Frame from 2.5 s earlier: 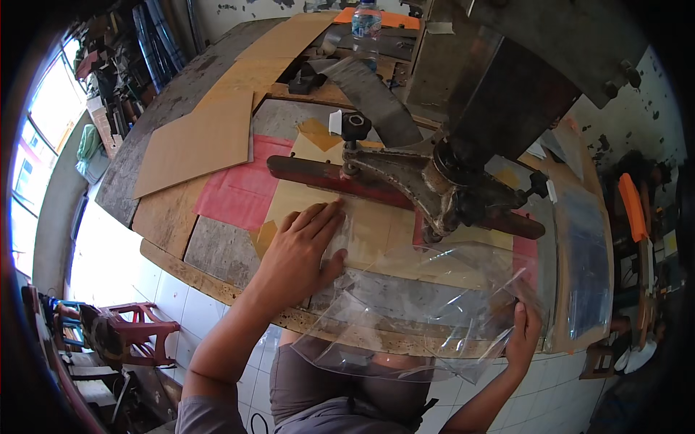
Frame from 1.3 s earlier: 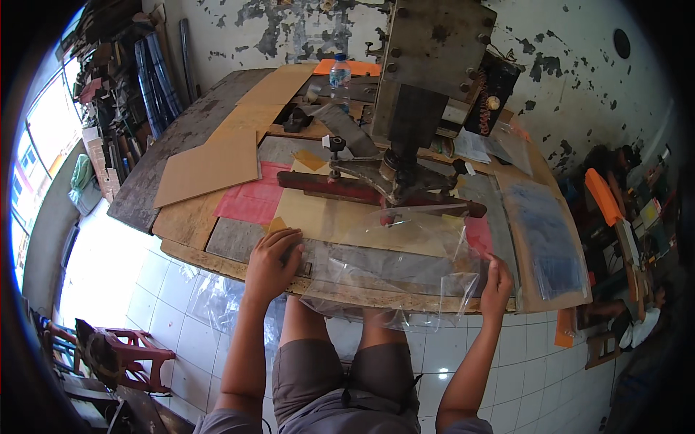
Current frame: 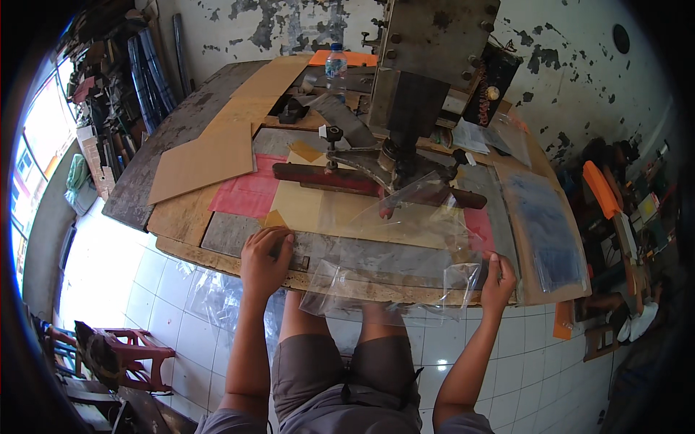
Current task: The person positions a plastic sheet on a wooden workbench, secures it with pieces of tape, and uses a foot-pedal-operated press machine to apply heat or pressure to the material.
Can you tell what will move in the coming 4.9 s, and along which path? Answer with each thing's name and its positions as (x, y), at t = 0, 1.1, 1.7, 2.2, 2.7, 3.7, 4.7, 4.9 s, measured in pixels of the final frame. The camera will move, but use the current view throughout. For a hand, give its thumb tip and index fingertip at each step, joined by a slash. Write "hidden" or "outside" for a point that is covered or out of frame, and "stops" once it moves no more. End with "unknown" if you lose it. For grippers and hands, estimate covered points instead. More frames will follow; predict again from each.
clear plastic pouch: (396, 258) (396, 260) (395, 259) (395, 258) (398, 258) (390, 266) (373, 292) (374, 292)
right hand: (495, 255)/(489, 256) (493, 256)/(488, 255) (492, 255)/(487, 255) (492, 255)/(487, 254) (489, 253)/(484, 253) (484, 250)/(476, 237) (467, 289)/(466, 280) (466, 290)/(466, 281)

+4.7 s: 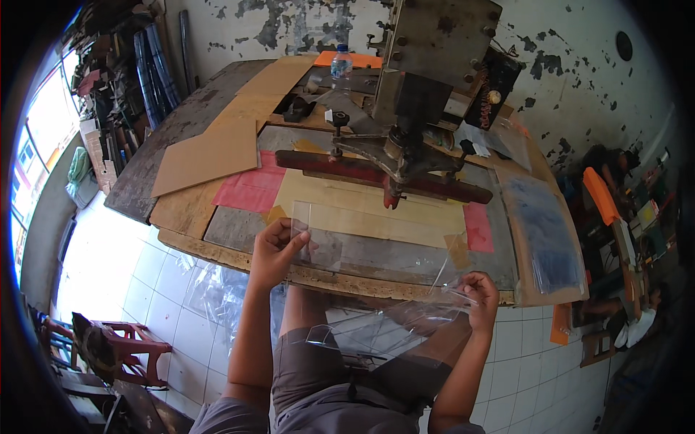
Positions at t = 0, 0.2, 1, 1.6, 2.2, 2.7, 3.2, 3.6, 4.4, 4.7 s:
clear plastic pouch: (375, 288) (376, 288) (374, 285) (365, 285) (371, 283) (377, 273) (392, 265) stops
left hand: (305, 234)/(304, 229) (305, 231)/(304, 225) (305, 229)/(302, 216) (283, 221)/(282, 210) (289, 224)/(284, 209) (318, 218)/(318, 202) (322, 212)/(327, 200) (324, 209)/(330, 197) stops
right hand: (467, 288)/(466, 279) (466, 289)/(466, 280) (467, 292)/(467, 284) (456, 289)/(468, 266) (464, 270)/(459, 252) (451, 241)/(436, 227) (457, 237)/(442, 217) (457, 232)/(443, 214) (462, 233)/(445, 215) (465, 233)/(447, 214)

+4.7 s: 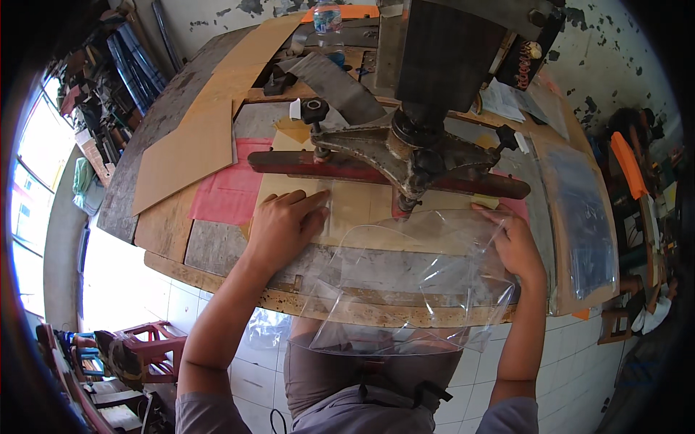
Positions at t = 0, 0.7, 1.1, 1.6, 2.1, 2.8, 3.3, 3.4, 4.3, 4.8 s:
left hand: (322, 215)/(324, 196) (323, 221)/(324, 205) (311, 228)/(314, 209) (263, 243)/(259, 231) (263, 241)/(258, 233) (262, 242)/(258, 233) (260, 242)/(258, 232) (263, 252)/(260, 239) unknown
right hand: (499, 229)/(477, 205) (532, 220)/(524, 192) (465, 287)/(463, 279) (470, 282)/(465, 279) (471, 282)/(465, 280) unknown

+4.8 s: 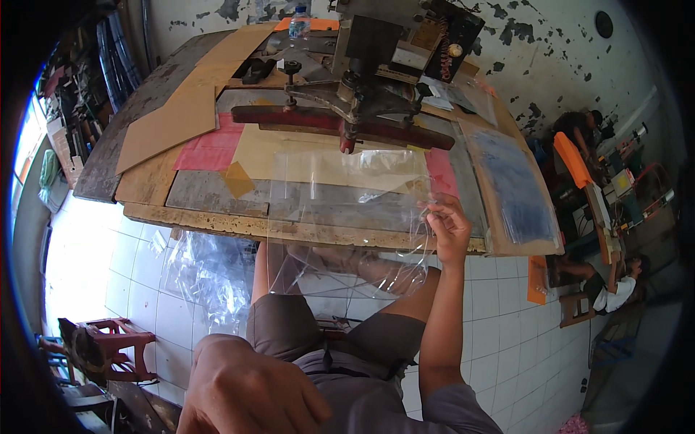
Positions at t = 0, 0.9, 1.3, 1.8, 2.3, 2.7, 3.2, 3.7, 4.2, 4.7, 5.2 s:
clear plastic pouch: (350, 222) (352, 244) (356, 264) (358, 322) (352, 339) (350, 338) (353, 335) (367, 291) (368, 287) (370, 286) (376, 283)
left hand: outside (256, 204)/(249, 183) (285, 229)/(278, 198) (361, 281)/(359, 277) (359, 289)/(363, 276) (372, 294)/(362, 282) (372, 288)/(362, 281) (266, 254)/(260, 247) (279, 251)/(274, 231) (280, 252)/(272, 214) (284, 259)/(279, 218)
right hand: (430, 216)/(430, 207) (433, 223)/(435, 219) (424, 239)/(426, 234) (432, 313)/(434, 312) (433, 322)/(438, 315) (433, 326)/(437, 318) (434, 324)/(437, 318) (478, 285)/(484, 274) (476, 281)/(483, 270) (474, 276)/(479, 265) (473, 276)/(479, 265)

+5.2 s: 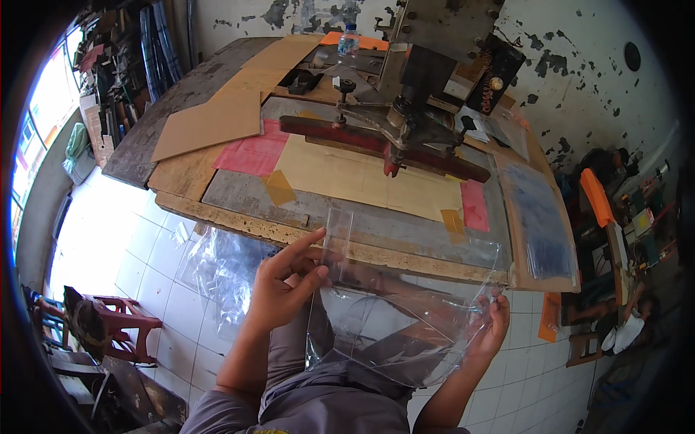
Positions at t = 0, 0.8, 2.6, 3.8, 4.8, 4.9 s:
clear plastic pouch: (404, 304) (394, 303) (368, 306) (356, 306) (361, 291) (359, 290)
left hand: (321, 272)/(321, 231) (315, 270)/(313, 231) (341, 311)/(377, 310) (318, 276)/(372, 270) (342, 290)/(351, 283) (342, 294)/(352, 286)
right hand: (494, 306)/(500, 296) (493, 306)/(498, 297) (394, 341)/(439, 291) (394, 350)/(413, 298) (398, 353)/(418, 302) (395, 355)/(415, 304)

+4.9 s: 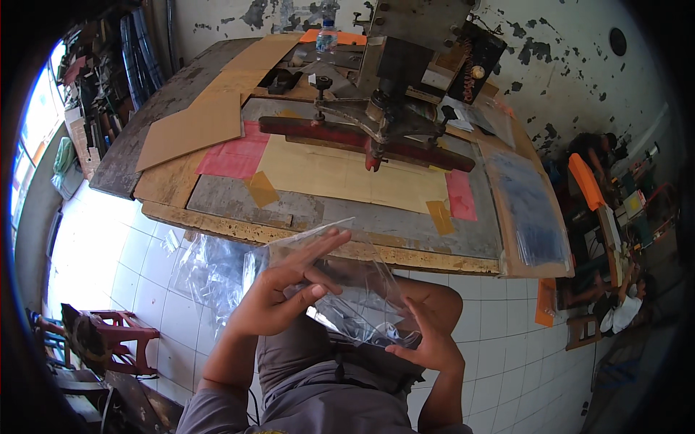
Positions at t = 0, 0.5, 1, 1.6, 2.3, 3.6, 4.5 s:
clear plastic pouch: (347, 286) (347, 273) (345, 290) (359, 317) (370, 322) (369, 284) (367, 277)
left hand: (328, 292)/(338, 283) (275, 244)/(286, 252) (347, 297)/(351, 293) (375, 315)/(374, 303) (364, 298)/(355, 271) (314, 233)/(314, 224) (302, 214)/(303, 202)
right hand: (390, 350)/(406, 297) (391, 342)/(418, 290) (377, 329)/(396, 288) (372, 323)/(383, 296) (401, 297)/(409, 290) (452, 229)/(446, 230) (446, 226)/(439, 222)

